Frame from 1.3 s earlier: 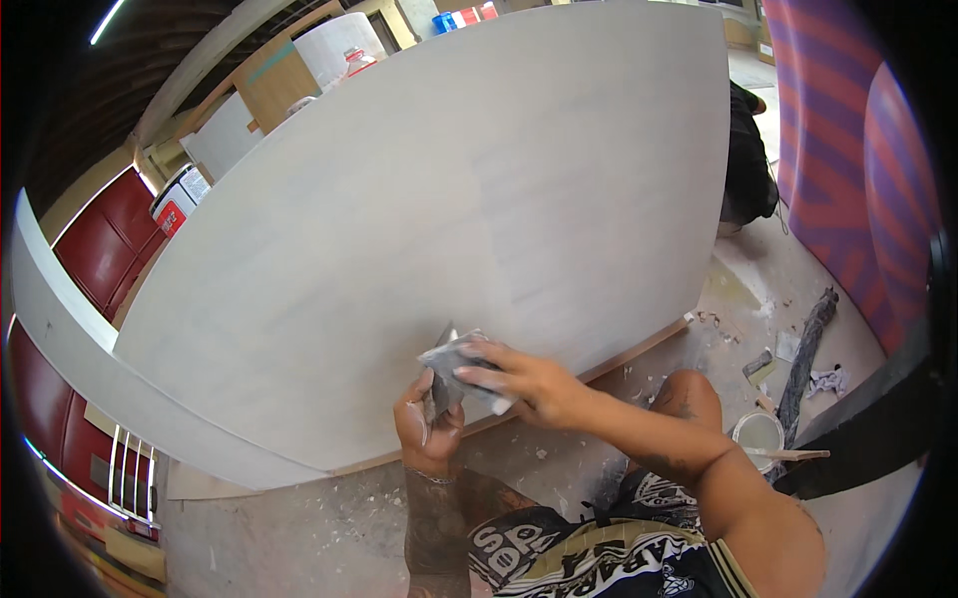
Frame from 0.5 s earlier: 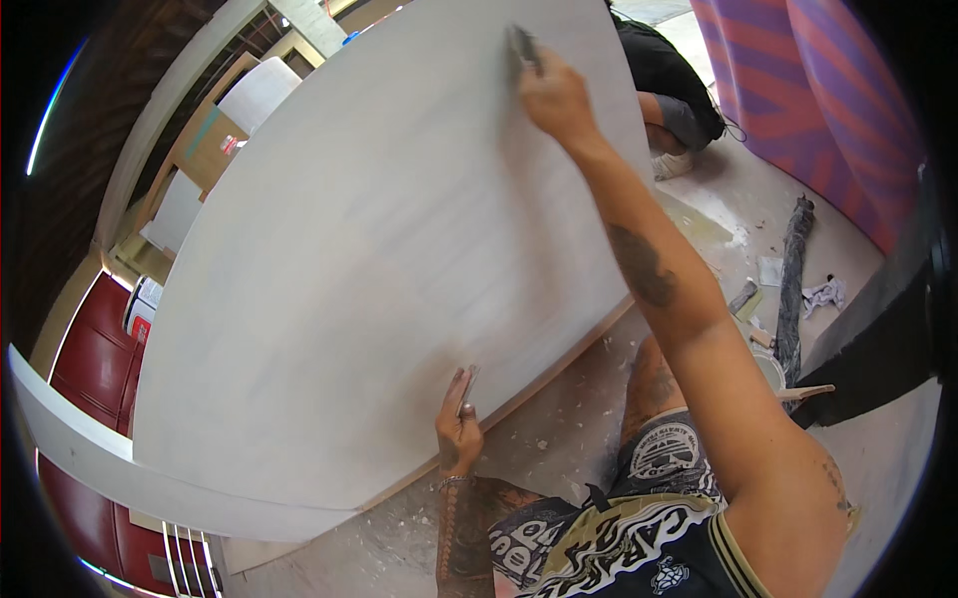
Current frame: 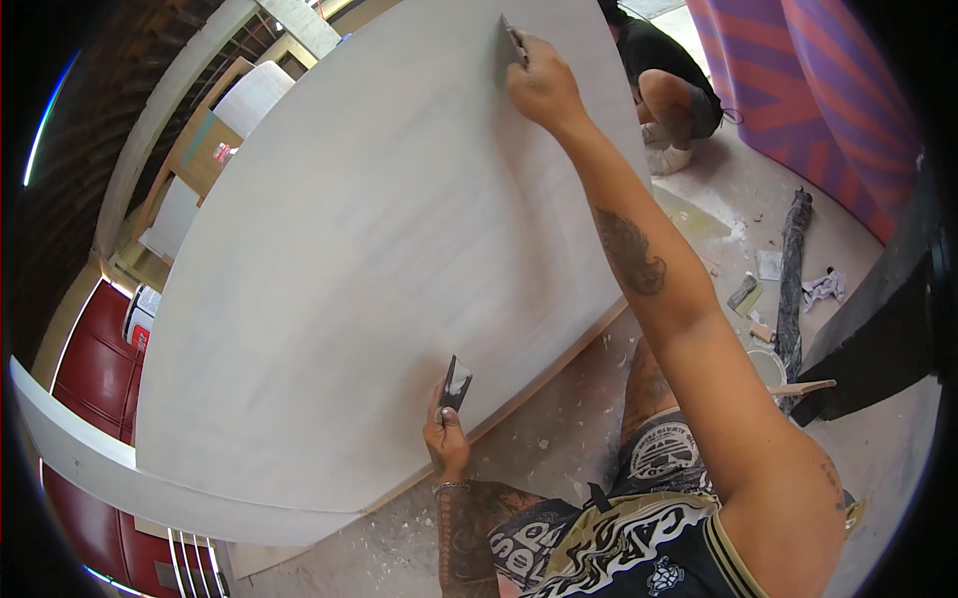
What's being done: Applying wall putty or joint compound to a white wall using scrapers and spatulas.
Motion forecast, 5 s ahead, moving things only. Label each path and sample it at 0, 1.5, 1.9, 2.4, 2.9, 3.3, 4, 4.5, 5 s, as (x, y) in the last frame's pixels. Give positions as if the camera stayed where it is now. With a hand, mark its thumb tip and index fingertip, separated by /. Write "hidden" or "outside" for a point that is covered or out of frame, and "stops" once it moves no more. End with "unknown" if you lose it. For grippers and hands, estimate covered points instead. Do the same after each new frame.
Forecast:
metal putty scraper: (455, 386) (425, 409) (412, 405) (402, 389) (471, 352) (470, 389) (436, 406) (418, 400) (439, 391)
metal putty scraper: (515, 42) (473, 65) (331, 236) (474, 379) (540, 184) (457, 119) (363, 182) (453, 390) (463, 93)
left hand: (448, 406)/(440, 384) (404, 416)/(408, 406) (391, 416)/(393, 406) (384, 398)/(395, 382) (462, 379)/(470, 350) (468, 405)/(463, 380) (425, 423)/(429, 412) (394, 410)/(402, 395) (411, 401)/(418, 387)
right hand: (516, 68)/(512, 36) (483, 92)/(479, 49) (350, 263)/(322, 218) (507, 382)/(468, 371) (560, 179)/(544, 169) (476, 141)/(472, 104) (380, 212)/(366, 165) (490, 398)/(444, 389) (489, 124)/(476, 80)

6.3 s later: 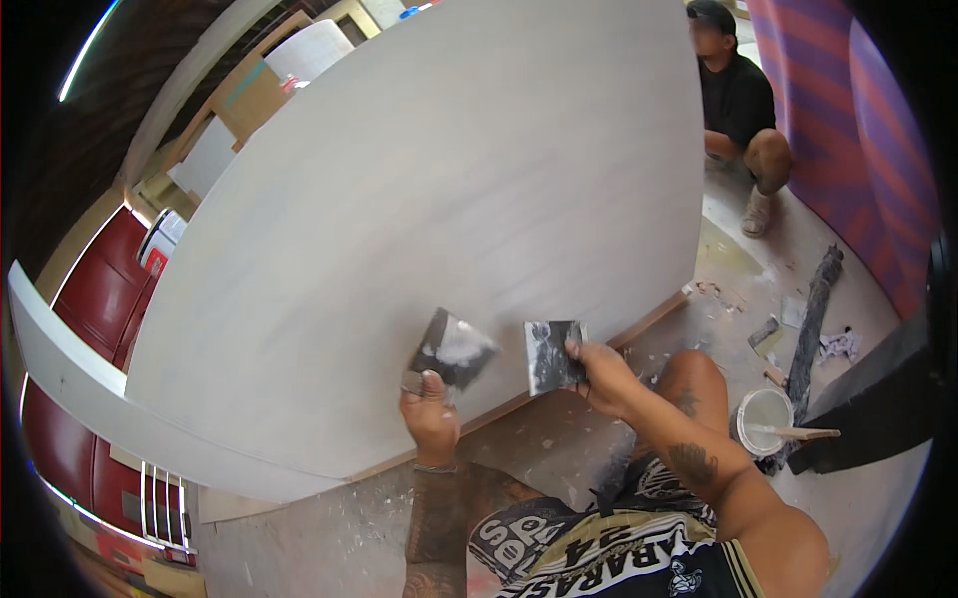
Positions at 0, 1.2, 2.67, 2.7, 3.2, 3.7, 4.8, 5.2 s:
metal putty scraper: (452, 351) (483, 397) (470, 405) (467, 407) (458, 403) (507, 369) (518, 365) (507, 387)
metal putty scraper: (555, 356) (553, 104) (597, 116) (573, 122) (429, 362) (558, 386) (528, 392) (528, 386)
left hand: (436, 373)/(435, 346) (478, 411)/(474, 391) (451, 417)/(462, 407) (448, 417)/(460, 407) (441, 408)/(450, 397) (479, 363)/(489, 356) (496, 364)/(513, 358) (490, 376)/(504, 372)
right hand: (567, 355)/(550, 348) (554, 134)/(559, 95) (574, 145)/(584, 120) (559, 149)/(568, 120) (469, 383)/(422, 355) (582, 399)/(553, 374) (555, 400)/(530, 382) (550, 401)/(530, 377)

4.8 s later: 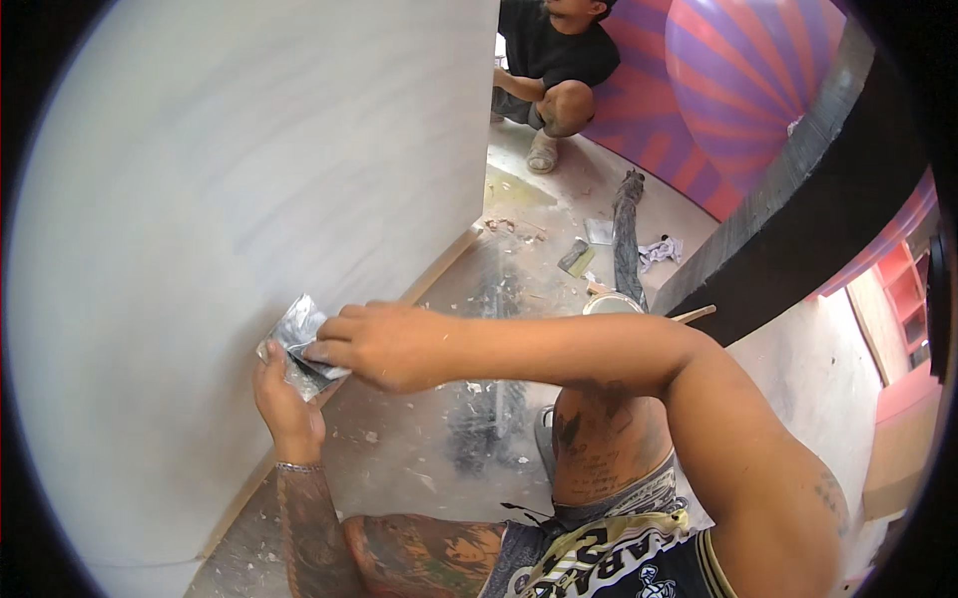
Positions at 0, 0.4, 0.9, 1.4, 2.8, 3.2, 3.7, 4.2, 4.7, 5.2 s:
metal putty scraper: (299, 336) (295, 373) (283, 392) (311, 385) (315, 419) (393, 449) (354, 377) (336, 389) (323, 364) (281, 376)
metal putty scraper: (320, 363) (318, 359) (321, 361) (342, 362) (374, 333) (435, 393) (399, 341) (359, 346) (332, 297) (331, 382)
left hand: (270, 342)/(292, 331) (269, 362)/(286, 354) (259, 385)/(272, 377) (276, 379)/(290, 376) (324, 423)/(333, 428) (378, 433)/(396, 447) (318, 381)/(331, 379) (303, 390)/(316, 386) (332, 387)/(310, 367) (276, 385)/(270, 371)
right hand: (360, 365)/(317, 348) (355, 372)/(318, 347) (349, 388)/(320, 368) (371, 357)/(336, 341) (404, 338)/(378, 314) (431, 392)/(431, 387) (384, 324)/(394, 338) (407, 354)/(371, 345) (361, 331)/(364, 337) (359, 376)/(348, 375)

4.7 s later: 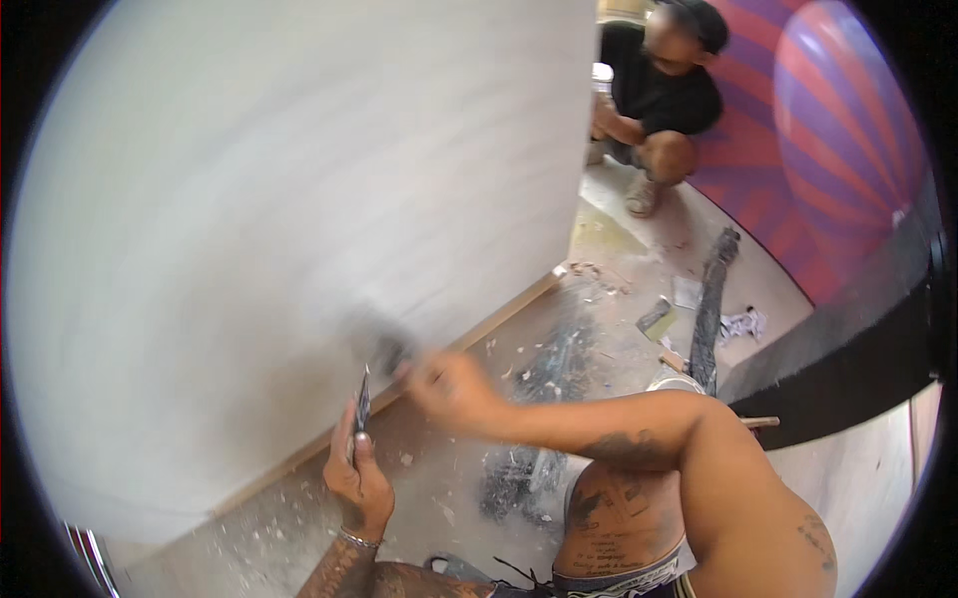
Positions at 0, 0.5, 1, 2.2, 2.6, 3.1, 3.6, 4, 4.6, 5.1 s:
metal putty scraper: (362, 407) (324, 399) (361, 418) (351, 419) (320, 418) (335, 413) (376, 442) (333, 392) (337, 403) (303, 408)
metal putty scraper: (383, 344) (366, 424) (394, 388) (394, 358) (429, 364) (449, 347) (394, 336) (346, 431) (354, 421) (329, 434)
left hand: (365, 433)/(350, 404) (315, 409)/(315, 390) (345, 424)/(347, 402) (318, 415)/(334, 408) (278, 418)/(295, 399) (301, 401)/(316, 387) (343, 426)/(365, 430) (333, 446)/(336, 418) (351, 441)/(351, 440) (345, 443)/(346, 452)
right hand: (404, 386)/(409, 389) (395, 427)/(386, 419) (400, 415)/(392, 385) (442, 378)/(396, 357) (450, 383)/(421, 360) (446, 325)/(455, 333) (408, 376)/(384, 348) (376, 450)/(341, 412) (377, 436)/(345, 400) (380, 444)/(338, 403)

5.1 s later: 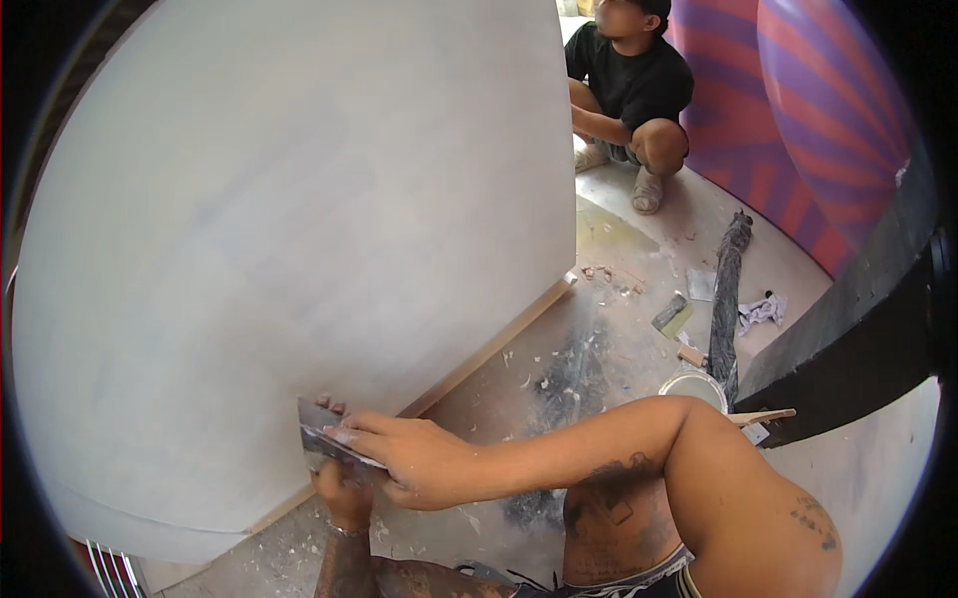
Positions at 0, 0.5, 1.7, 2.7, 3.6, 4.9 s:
metal putty scraper: (322, 429) (349, 435) hidden (330, 437) (333, 418) (387, 413)
metal putty scraper: (341, 450) (358, 388) (359, 370) (370, 405) (365, 413) (419, 418)
left hand: (363, 460)/(364, 467) (347, 449)/(344, 433) (375, 433)/(385, 454) (320, 421)/(320, 405) (341, 421)/(336, 406) (393, 412)/(392, 397)
right hand: (388, 457)/(348, 422) (376, 408)/(368, 371) (391, 401)/(370, 390) (376, 383)/(369, 377) (383, 383)/(392, 363) (419, 413)/(423, 405)

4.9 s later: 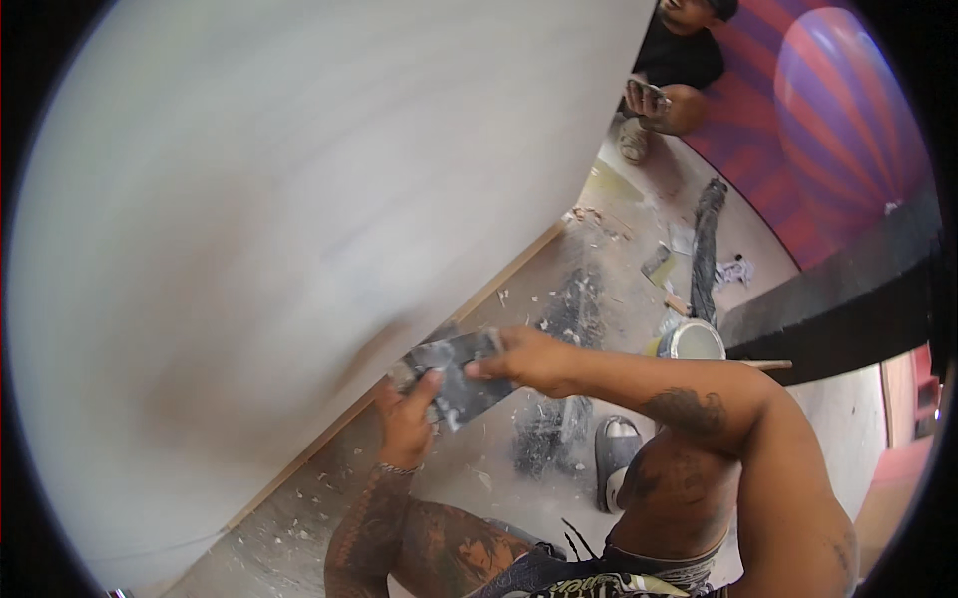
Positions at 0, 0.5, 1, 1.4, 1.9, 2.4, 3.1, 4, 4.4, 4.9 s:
metal putty scraper: (425, 374) (579, 367) (540, 416) (494, 442) (586, 382) (674, 418) (667, 407) (691, 376) (713, 354) (791, 367)
metal putty scraper: (469, 377) (689, 309) (564, 434) (520, 435) (705, 447) (715, 403) (713, 413) (799, 435) (717, 430) (760, 414)
wooden stirring stick: (765, 365) (765, 365) (765, 365) (765, 365) (765, 365) (737, 364) (731, 363) (822, 384) (790, 372) (790, 372)
left hand: (436, 372)/(427, 352) (571, 387)/(571, 367) (536, 423)/(528, 388) (499, 454)/(494, 420) (591, 390)/(577, 368) (673, 414)/(672, 409) (665, 405)/(663, 395) (687, 359)/(685, 365) (710, 369)/(708, 348) (775, 408)/(790, 384)
right hand: (474, 371)/(466, 359) (678, 347)/(674, 332) (557, 453)/(548, 425) (535, 448)/(517, 418) (718, 424)/(714, 418) (723, 366)/(720, 357) (721, 368)/(720, 369) (808, 385)/(806, 375) (728, 400)/(718, 403) (775, 375)/(762, 377)

